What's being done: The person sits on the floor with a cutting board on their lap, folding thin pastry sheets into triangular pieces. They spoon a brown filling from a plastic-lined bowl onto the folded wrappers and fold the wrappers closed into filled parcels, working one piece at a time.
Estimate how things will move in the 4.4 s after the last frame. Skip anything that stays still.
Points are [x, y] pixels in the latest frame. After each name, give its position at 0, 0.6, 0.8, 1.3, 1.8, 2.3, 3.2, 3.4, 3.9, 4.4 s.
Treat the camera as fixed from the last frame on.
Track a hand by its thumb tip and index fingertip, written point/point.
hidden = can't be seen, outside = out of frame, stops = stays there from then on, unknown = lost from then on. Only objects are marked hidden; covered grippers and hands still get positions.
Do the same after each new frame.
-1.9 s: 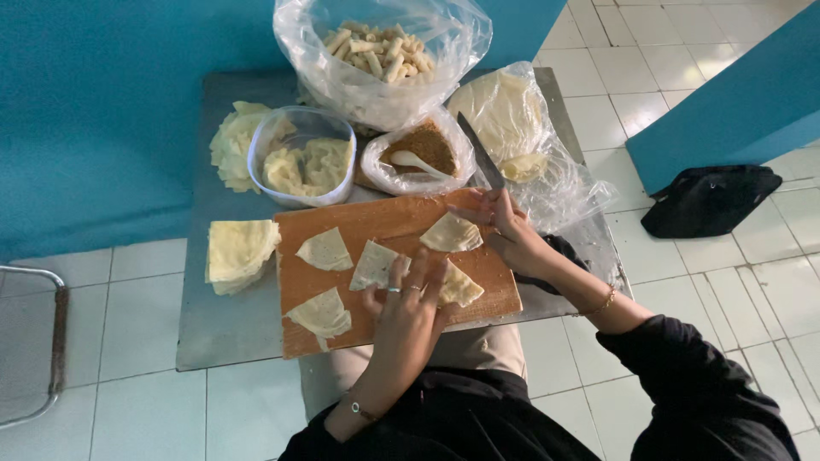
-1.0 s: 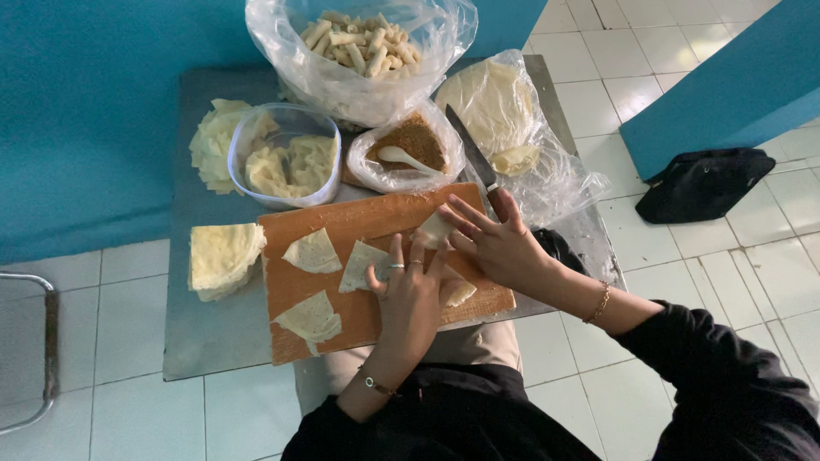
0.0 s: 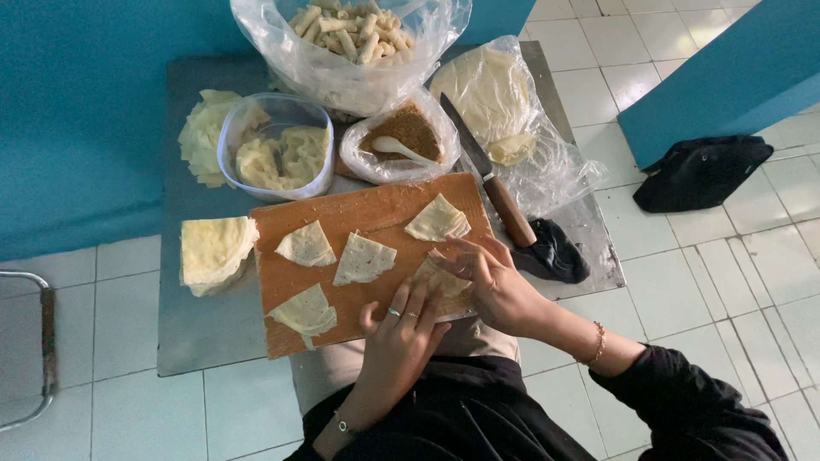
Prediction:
left hand: [447, 323]/[438, 286] [445, 324]/[438, 290] [444, 323]/[433, 298] [448, 324]/[442, 285] [355, 288]/[335, 260] [343, 280]/[335, 249] [335, 297]/[327, 274] [349, 340]/[343, 309] [358, 335]/[353, 311] [353, 327]/[353, 316]
right hand: [469, 279]/[459, 245] [467, 291]/[447, 281] [472, 291]/[443, 283] [489, 271]/[472, 258] [384, 237]/[353, 190] [363, 256]/[342, 236] [380, 230]/[360, 216] [393, 278]/[362, 238] [364, 328]/[341, 298] [387, 308]/[369, 302]

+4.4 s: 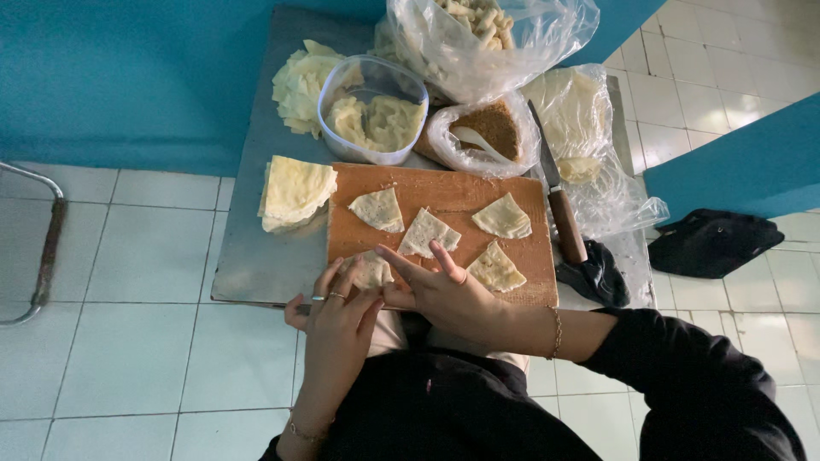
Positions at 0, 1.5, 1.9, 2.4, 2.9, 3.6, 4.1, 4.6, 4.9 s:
white plastic spoon: [477, 141] [477, 141] [477, 141] [477, 141] [455, 143] [471, 134] [461, 150] [473, 132] [474, 144]
left hand: [378, 304]/[380, 293] [386, 315]/[386, 301] [368, 323]/[377, 307] [350, 305]/[343, 283] [355, 297]/[348, 286] [358, 295]/[357, 285] [377, 300]/[375, 288] [409, 295]/[404, 281] [392, 274]/[387, 257]
right hand: [413, 293]/[399, 283] [398, 296]/[390, 277] [397, 320]/[391, 308] [441, 290]/[436, 274] [463, 158]/[472, 136] [488, 136]/[488, 129] [462, 149]/[462, 150] [489, 123]/[491, 123] [500, 143]/[499, 142]

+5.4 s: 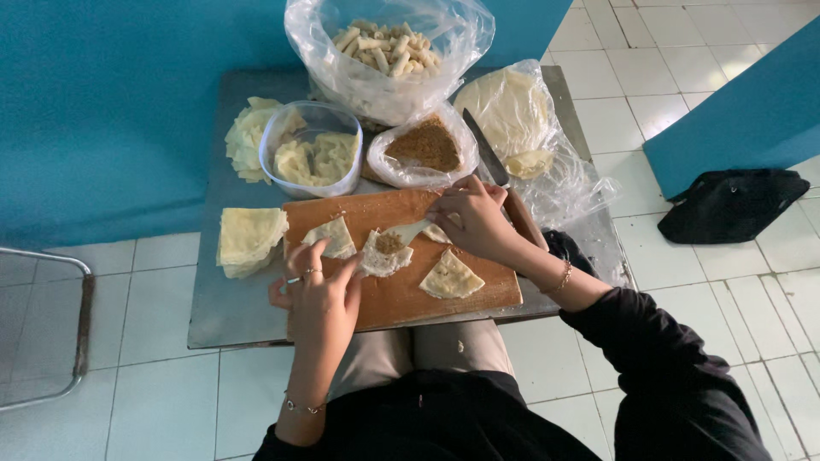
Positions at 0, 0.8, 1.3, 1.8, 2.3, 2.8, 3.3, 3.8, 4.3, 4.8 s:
white plastic spoon: [405, 234] [470, 215] [471, 216] [471, 215] [471, 222] [465, 273] [465, 271] [463, 272] [449, 256] [335, 295]
left hand: [356, 278]/[357, 258] [437, 246]/[445, 214] [428, 251]/[447, 216] [425, 248]/[451, 223] [427, 256]/[432, 237] [435, 303]/[440, 282] [441, 301]/[445, 285] [430, 305]/[437, 285] [379, 303]/[377, 298] [305, 318]/[296, 309]
right hand: [433, 221]/[433, 214] [502, 210]/[497, 201] [501, 213]/[495, 202] [501, 212]/[495, 200] [505, 218]/[502, 211] [500, 278]/[489, 267] [498, 276]/[490, 266] [499, 277]/[488, 268] [481, 252]/[482, 246] [390, 307]/[363, 289]

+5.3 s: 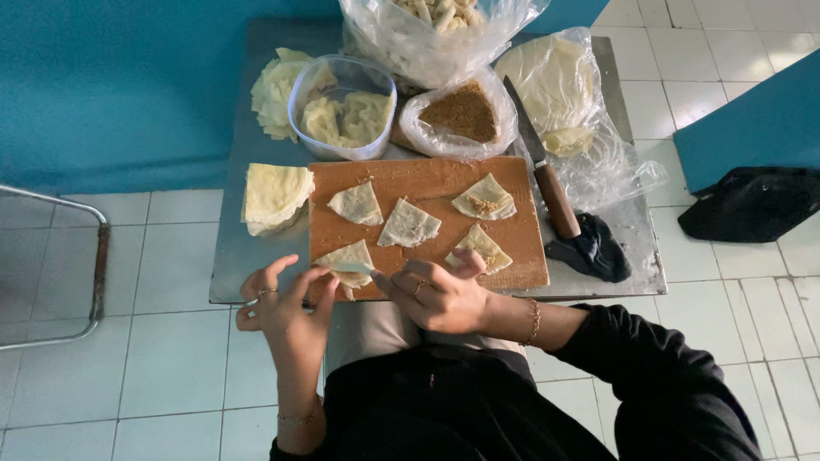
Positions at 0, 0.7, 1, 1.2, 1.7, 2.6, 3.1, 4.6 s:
white plastic spoon: [354, 269] [412, 187] [463, 128] stops
left hand: [336, 284]/[324, 277] [349, 269]/[342, 267] [438, 276]/[425, 263] [438, 273]/[427, 260] [439, 267]/[431, 254] [453, 276]/[457, 251] [438, 283]/[465, 253] [450, 260]/[450, 249]
right hand: [405, 294]/[377, 274] [450, 203]/[444, 196] [472, 169]/[465, 139] [499, 256]/[502, 241] [477, 275]/[486, 264] [469, 274]/[478, 251] [462, 291]/[477, 237] [464, 269]/[469, 252]

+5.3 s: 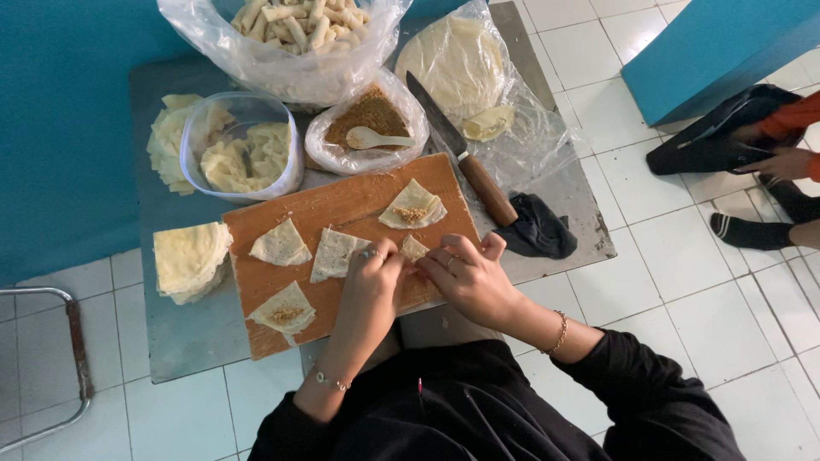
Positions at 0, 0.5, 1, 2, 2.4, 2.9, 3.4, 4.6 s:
triangular pastry wrapper: [413, 251] [413, 250] [413, 249] [413, 247] [412, 242] [410, 240] [410, 233] hidden
left hand: [410, 268]/[407, 267] [391, 271]/[397, 263] [400, 258]/[402, 255] [395, 261]/[407, 241] [394, 257]/[400, 239] [403, 252]/[398, 235] [395, 249]/[397, 233] [386, 209]/[366, 203]
right hand: [433, 277]/[423, 260] [426, 271]/[424, 261] [435, 273]/[420, 258] [429, 263]/[423, 247] [430, 259]/[419, 245] [428, 257]/[414, 237] [426, 247]/[418, 234] [381, 70]/[368, 23]

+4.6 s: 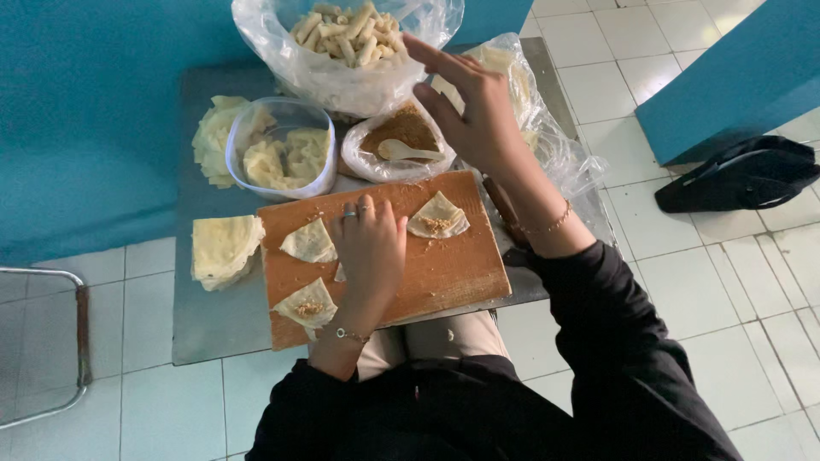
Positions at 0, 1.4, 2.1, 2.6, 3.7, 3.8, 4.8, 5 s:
left hand: [405, 220]/[385, 213] [412, 242]/[432, 211] [428, 227]/[440, 205] [432, 216]/[430, 214] [426, 218]/[422, 211] [424, 222]/[418, 210] [426, 208]/[424, 211] [421, 208]/[422, 209]
right hand: [418, 89]/[411, 46] [446, 238]/[439, 216] [445, 236]/[444, 223] [444, 221]/[440, 217] [439, 226]/[439, 214] [441, 223]/[438, 214] [448, 224]/[431, 212] [449, 226]/[437, 215]

